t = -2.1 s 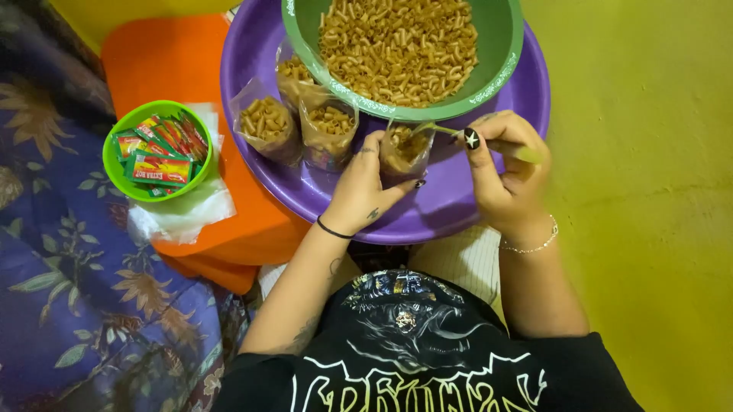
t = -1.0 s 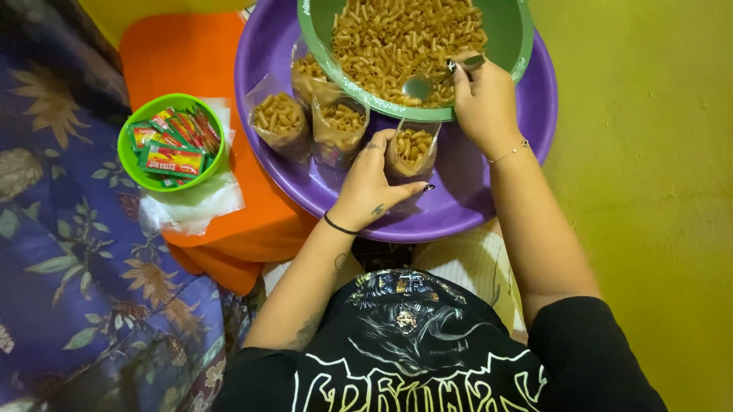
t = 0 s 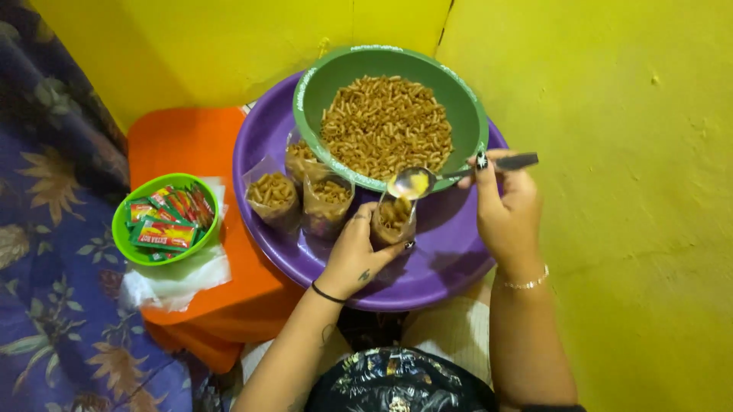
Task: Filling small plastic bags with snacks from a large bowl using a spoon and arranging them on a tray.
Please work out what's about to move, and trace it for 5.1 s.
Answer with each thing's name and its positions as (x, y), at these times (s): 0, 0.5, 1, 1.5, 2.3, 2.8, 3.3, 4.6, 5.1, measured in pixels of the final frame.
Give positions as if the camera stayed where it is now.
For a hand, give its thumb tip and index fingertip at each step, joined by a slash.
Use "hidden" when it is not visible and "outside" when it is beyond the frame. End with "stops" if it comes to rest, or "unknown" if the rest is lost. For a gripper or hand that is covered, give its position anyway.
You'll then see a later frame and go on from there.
metal spoon: (463, 173) (442, 200) (440, 209) (426, 229) (431, 223) (436, 217) (434, 217) (448, 179) (413, 151)
left hand: (405, 248)/(387, 212) (406, 245)/(392, 205) (404, 242)/(402, 213) (404, 255)/(394, 212) (405, 247)/(396, 209) (412, 249)/(393, 206) (400, 249)/(396, 211) (398, 245)/(386, 205) (401, 235)/(386, 205)
right hand: (485, 161)/(473, 166) (447, 201)/(441, 207) (446, 209)/(442, 214) (430, 223)/(431, 235) (430, 217)/(431, 227) (437, 213)/(435, 225) (441, 214)/(440, 225) (467, 168)/(466, 182) (425, 144)/(420, 146)

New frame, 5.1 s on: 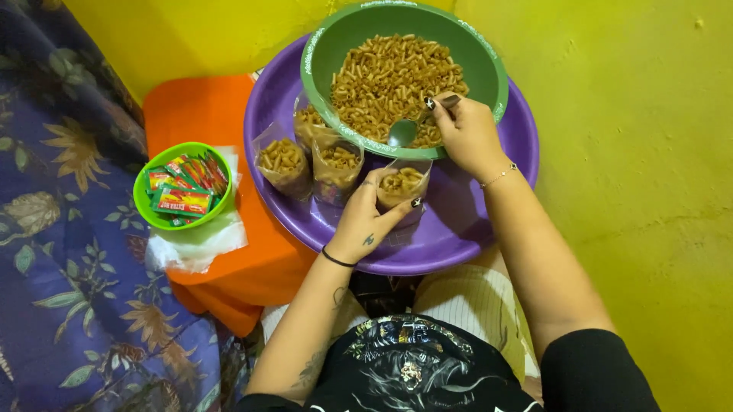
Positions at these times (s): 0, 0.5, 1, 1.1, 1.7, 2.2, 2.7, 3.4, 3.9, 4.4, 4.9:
metal spoon: (425, 116) (421, 121) (452, 117) (458, 121) (430, 209) (427, 199) (429, 189) (425, 194) (439, 188) (433, 187) (422, 196)
left hand: (410, 203)/(396, 173) (417, 219)/(393, 175) (416, 215)/(394, 177) (415, 214)/(393, 175) (415, 223)/(393, 179) (413, 222)/(399, 186) (409, 222)/(395, 180) (414, 216)/(399, 174) (419, 219)/(397, 177) (414, 218)/(398, 181) (413, 217)/(396, 180)
right hand: (437, 107)/(432, 110) (433, 109)/(426, 111) (474, 96)/(461, 107) (485, 98)/(468, 110) (423, 201)/(422, 199) (424, 195)/(422, 194) (432, 185)/(428, 185) (423, 189)/(423, 187) (435, 186)/(432, 184) (430, 183)/(426, 186) (423, 191)/(425, 193)

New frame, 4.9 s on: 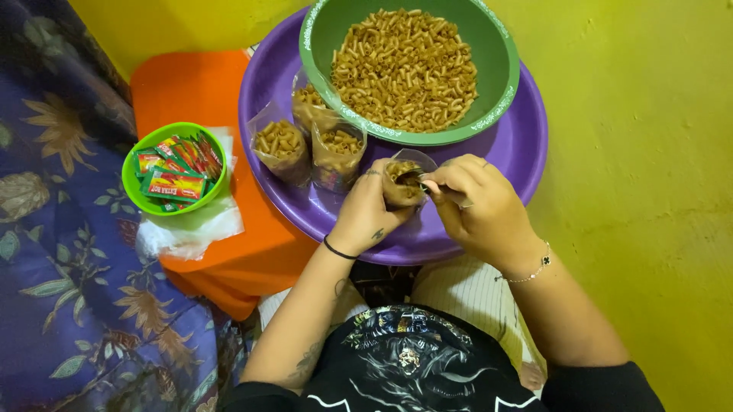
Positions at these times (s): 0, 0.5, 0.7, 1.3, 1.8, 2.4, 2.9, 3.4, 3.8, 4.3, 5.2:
metal spoon: (431, 185) (422, 193) (431, 190) (423, 197) (448, 165) (457, 161) (464, 172) (446, 187) (445, 186) (451, 186) (505, 93)
left hand: (418, 206)/(401, 168) (416, 208)/(394, 167) (417, 208)/(397, 167) (418, 222)/(403, 168) (411, 211)/(397, 162) (420, 208)/(402, 166) (418, 215)/(401, 170) (422, 213)/(402, 174) (418, 208)/(402, 171) (421, 216)/(401, 160) (417, 226)/(394, 162)
right hand: (431, 180)/(433, 183) (420, 189)/(417, 190) (434, 181)/(429, 180) (430, 190)/(428, 198) (453, 150)/(447, 164) (460, 151)/(451, 161) (465, 178)/(456, 177) (445, 185)/(442, 192) (442, 184)/(441, 189) (450, 184)/(447, 185) (518, 86)/(503, 87)

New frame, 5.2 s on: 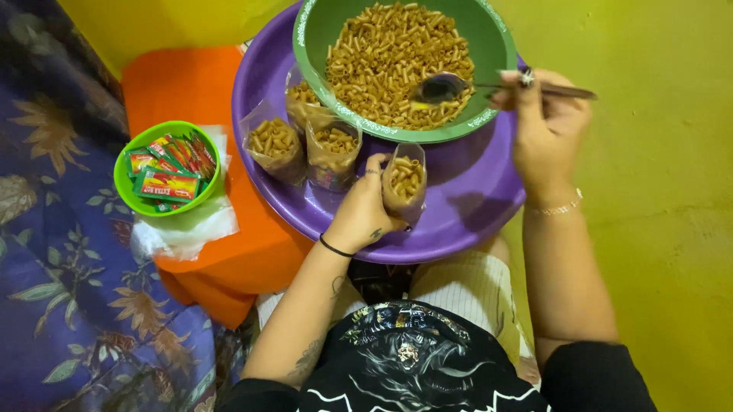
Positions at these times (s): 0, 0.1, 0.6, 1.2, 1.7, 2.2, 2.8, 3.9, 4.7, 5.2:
metal spoon: (502, 88) (465, 84) (423, 105) (458, 92) (460, 143) (436, 178) (423, 172) (434, 185) (454, 170) (453, 176)
left hand: (414, 224)/(390, 159) (423, 221)/(398, 165) (419, 215)/(395, 166) (418, 202)/(391, 160) (418, 211)/(392, 166) (407, 207)/(397, 164) (410, 208)/(399, 161) (418, 208)/(401, 164) (422, 211)/(402, 159) (420, 213)/(407, 163)
right hand: (515, 81)/(500, 82) (482, 77)/(471, 77) (438, 100)/(430, 95) (476, 72)/(476, 75) (474, 145)/(464, 140) (443, 171)/(441, 178) (428, 168)/(425, 168) (442, 183)/(432, 180) (468, 178)/(459, 175) (464, 182)/(452, 177)

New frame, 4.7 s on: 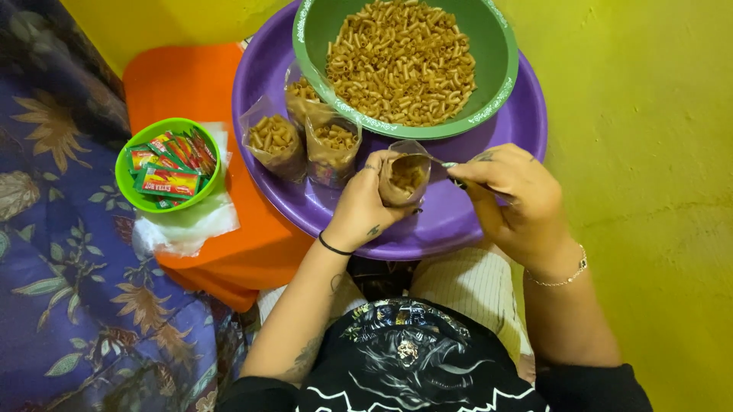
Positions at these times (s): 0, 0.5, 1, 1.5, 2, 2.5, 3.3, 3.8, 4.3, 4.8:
metal spoon: (452, 167) (452, 173) (503, 165) (497, 179) stops
small plastic bag filled with snacks: (404, 176) (405, 182) (402, 180) (402, 179) (397, 184) (400, 194) (332, 180) (324, 176) (305, 169) (302, 170)
left hand: (421, 209)/(401, 156) (418, 210)/(406, 161) (415, 207)/(401, 159) (418, 202)/(403, 159) (413, 208)/(396, 162) (428, 224)/(378, 168) (341, 210)/(302, 173) (333, 204)/(291, 173) (323, 196)/(274, 173) (319, 197)/(270, 175)
right hand: (466, 175)/(457, 171) (462, 178)/(450, 174) (529, 161)/(534, 159) (519, 177)/(544, 168) (462, 204)/(470, 174) (382, 231)/(385, 183) (335, 215)/(331, 169) (347, 215)/(351, 185) (332, 206)/(333, 173) (323, 206)/(342, 133)

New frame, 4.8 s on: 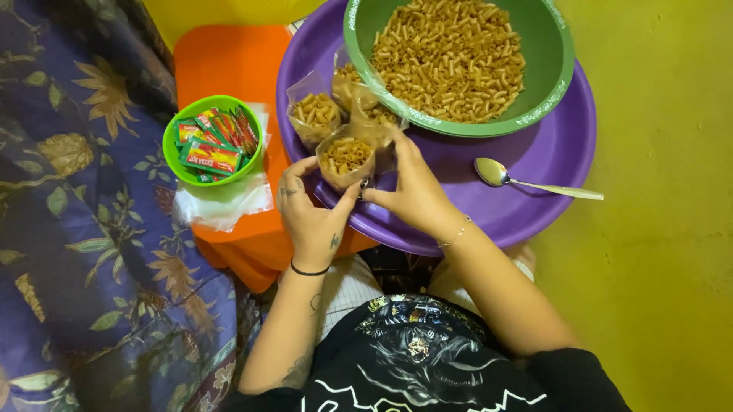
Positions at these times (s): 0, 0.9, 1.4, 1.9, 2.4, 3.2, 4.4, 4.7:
empty clear plastic bag: hidden hidden hidden (333, 211) (466, 189) (450, 183) (445, 187) (447, 193)
left hand: (358, 188)/(313, 162) (337, 203)/(318, 171) (333, 199)/(318, 193) (303, 217)/(295, 223) (445, 193)/(437, 168) (436, 193)/(435, 189) (423, 197)/(432, 193) (422, 197)/(422, 181)
right hand: (361, 197)/(387, 126) (382, 258)/(398, 180) (387, 248)/(393, 193) (394, 234)/(394, 195) (468, 195)/(484, 203) (465, 185)/(466, 184) (476, 181)/(467, 185) (474, 180)/(469, 183)

